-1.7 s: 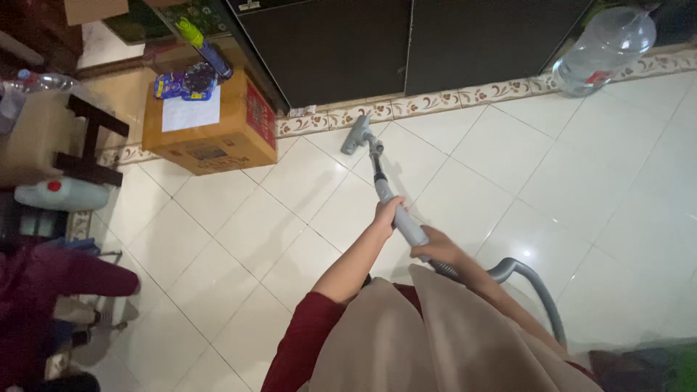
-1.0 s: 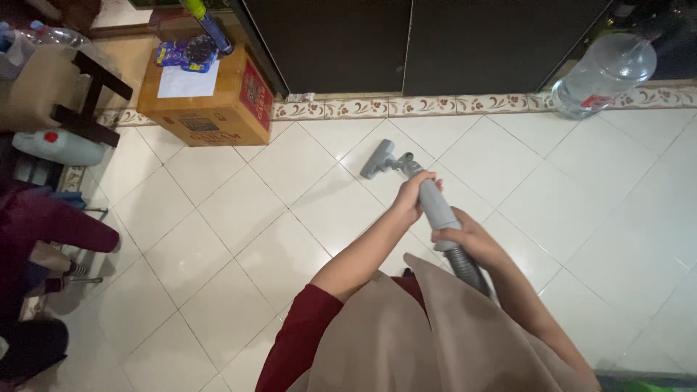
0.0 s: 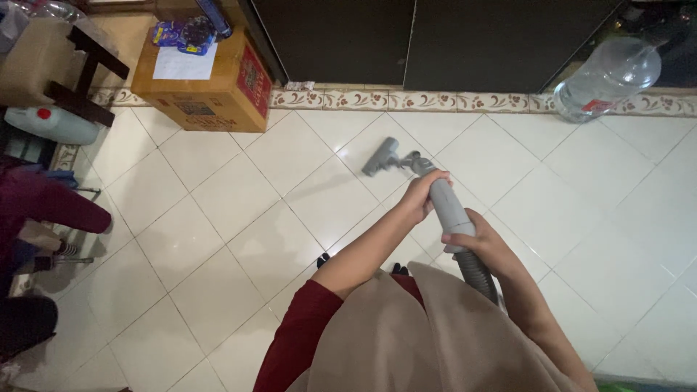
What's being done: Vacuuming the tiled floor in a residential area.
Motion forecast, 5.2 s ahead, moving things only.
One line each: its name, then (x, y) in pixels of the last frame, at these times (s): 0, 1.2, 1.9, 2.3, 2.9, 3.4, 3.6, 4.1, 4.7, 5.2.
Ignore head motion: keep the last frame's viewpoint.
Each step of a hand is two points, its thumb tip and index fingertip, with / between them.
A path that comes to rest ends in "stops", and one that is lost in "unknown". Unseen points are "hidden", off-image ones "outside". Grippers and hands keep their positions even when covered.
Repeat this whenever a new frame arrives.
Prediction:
grey vacuum cleaner wand with floor head and hose: (441, 193) (467, 190) (413, 207) (432, 204) (401, 211) (374, 202) (365, 203) (336, 199) (344, 196) (344, 189)
left hand: (444, 172)/(445, 176) (472, 170)/(476, 173) (419, 188)/(415, 190) (429, 179)/(422, 183) (405, 191)/(401, 193) (385, 184)/(385, 189) (378, 188)/(379, 193) (344, 182)/(345, 187) (357, 179)/(356, 184) (358, 174)/(358, 180)
right hand: (446, 236)/(451, 216) (474, 234)/(473, 222) (413, 242)/(418, 238) (448, 242)/(440, 233) (406, 242)/(406, 241) (366, 235)/(381, 233) (352, 242)/(374, 233) (323, 232)/(342, 225) (326, 229)/(348, 226) (327, 219)/(337, 216)

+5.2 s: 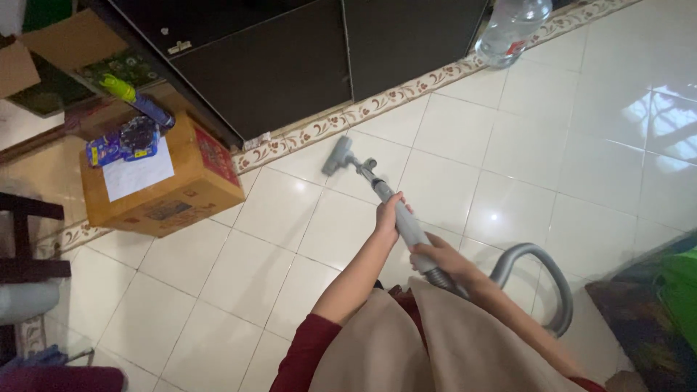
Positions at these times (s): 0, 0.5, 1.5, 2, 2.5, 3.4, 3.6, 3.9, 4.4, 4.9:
grey vacuum cleaner wand with floor head and hose: (400, 212) (380, 220) (369, 220) (384, 204) (379, 212) (527, 172) (559, 163) (514, 171) (493, 180) (507, 170)
left hand: (400, 192)/(400, 198) (378, 201)/(375, 205) (368, 203)/(361, 203) (382, 184)/(384, 185) (378, 193)/(373, 191) (515, 155)/(512, 158) (543, 144)/(541, 147) (507, 152)/(490, 152) (476, 159)/(464, 162) (488, 150)/(483, 154)
right hand: (415, 248)/(411, 240) (384, 250)/(387, 251) (381, 255)/(388, 242) (395, 237)/(397, 229) (392, 242)/(394, 226) (578, 219)/(559, 194) (619, 214)/(589, 187) (550, 214)/(541, 185) (536, 219)/(522, 207) (559, 206)/(535, 199)

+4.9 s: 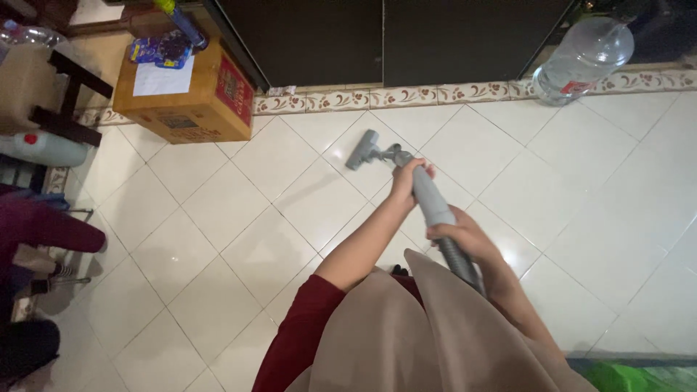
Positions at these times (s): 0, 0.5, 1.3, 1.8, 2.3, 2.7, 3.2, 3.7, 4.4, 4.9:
grey vacuum cleaner wand with floor head and hose: (421, 182) (381, 193) (310, 185) (282, 171) (271, 184) (282, 186) (288, 172) (286, 169) (302, 174) (299, 172)
left hand: (422, 159)/(419, 162) (381, 171)/(379, 173) (312, 166)/(304, 163) (287, 151)/(286, 153) (275, 165)/(272, 164) (289, 171)/(292, 173) (302, 158)/(309, 163) (297, 153)/(294, 147) (315, 161)/(319, 164) (311, 158)/(312, 150)
right hand: (433, 229)/(428, 219) (386, 236)/(389, 227) (304, 217)/(318, 214) (275, 200)/(289, 198) (267, 208)/(285, 206) (279, 213)/(296, 210) (271, 205)/(288, 199) (267, 194)/(276, 195) (286, 204)/(306, 203) (280, 199)/(292, 194)

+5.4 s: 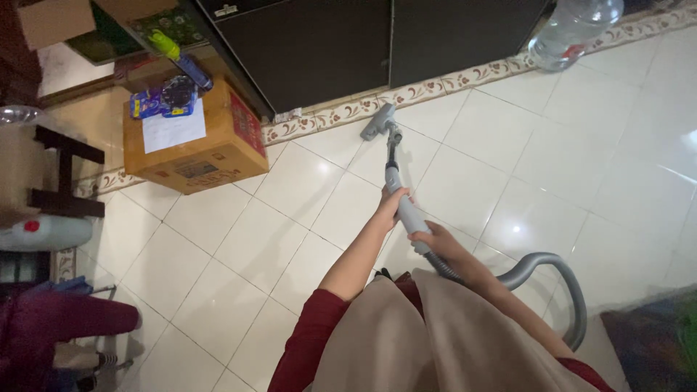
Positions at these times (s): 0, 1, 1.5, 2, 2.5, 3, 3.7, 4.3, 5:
grey vacuum cleaner wand with floor head and hose: (402, 204) (489, 162) (496, 150) (497, 149) (469, 177) (452, 207) (445, 194) (446, 164) (440, 197)
left hand: (408, 189)/(399, 180) (494, 151)/(476, 141) (499, 139)/(480, 130) (504, 141)/(484, 131) (475, 167)/(455, 159) (461, 196)/(434, 184) (456, 189)/(435, 169) (457, 158)/(436, 141) (450, 192)/(431, 172)
right hand: (410, 235)/(412, 231) (505, 186)/(489, 190) (514, 169)/(499, 176) (512, 174)/(498, 181) (484, 203)/(474, 206) (464, 236)/(457, 236) (451, 220)/(446, 223) (449, 188)/(443, 195) (443, 221)/(438, 227)

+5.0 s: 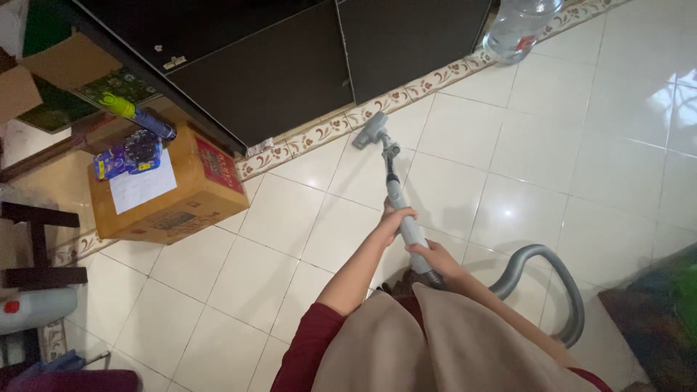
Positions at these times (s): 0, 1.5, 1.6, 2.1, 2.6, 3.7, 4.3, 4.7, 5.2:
grey vacuum cleaner wand with floor head and hose: (405, 219) (447, 171) (455, 169) (541, 133) (515, 118) (512, 125) (518, 134) (543, 120) (505, 137)
left hand: (415, 213)/(395, 193) (456, 162)/(447, 157) (463, 160)/(456, 157) (541, 118)/(541, 123) (518, 103)/(510, 104) (503, 109)/(495, 111) (517, 120)/(510, 121) (543, 105)/(541, 110) (505, 123)/(497, 122)
right hand: (409, 246)/(409, 250) (455, 195)/(454, 197) (463, 194)/(463, 197) (569, 157)/(552, 155) (535, 137)/(520, 138) (546, 160)/(528, 142) (541, 171)/(530, 161) (566, 155)/(551, 152) (524, 170)/(511, 164)

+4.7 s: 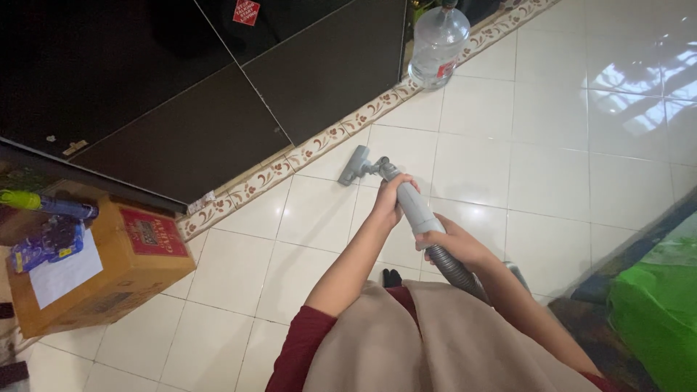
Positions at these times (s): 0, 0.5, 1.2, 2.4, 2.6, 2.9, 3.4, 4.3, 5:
grey vacuum cleaner wand with floor head and hose: (406, 194) (384, 208) (386, 200) (375, 197) (368, 210) (356, 218) (290, 258) (231, 290) (243, 290)
left hand: (408, 176)/(409, 180) (387, 190)/(383, 187) (386, 180)/(387, 184) (373, 177)/(376, 182) (366, 189)/(368, 194) (351, 196)/(354, 201) (292, 228)/(295, 234) (239, 256)/(243, 261) (245, 264)/(246, 267)
right hand: (421, 236)/(419, 225) (393, 250)/(391, 236) (407, 231)/(406, 224) (395, 221)/(392, 230) (384, 234)/(384, 243) (370, 240)/(372, 249) (285, 291)/(298, 296) (218, 339)/(229, 327) (243, 324)/(263, 321)

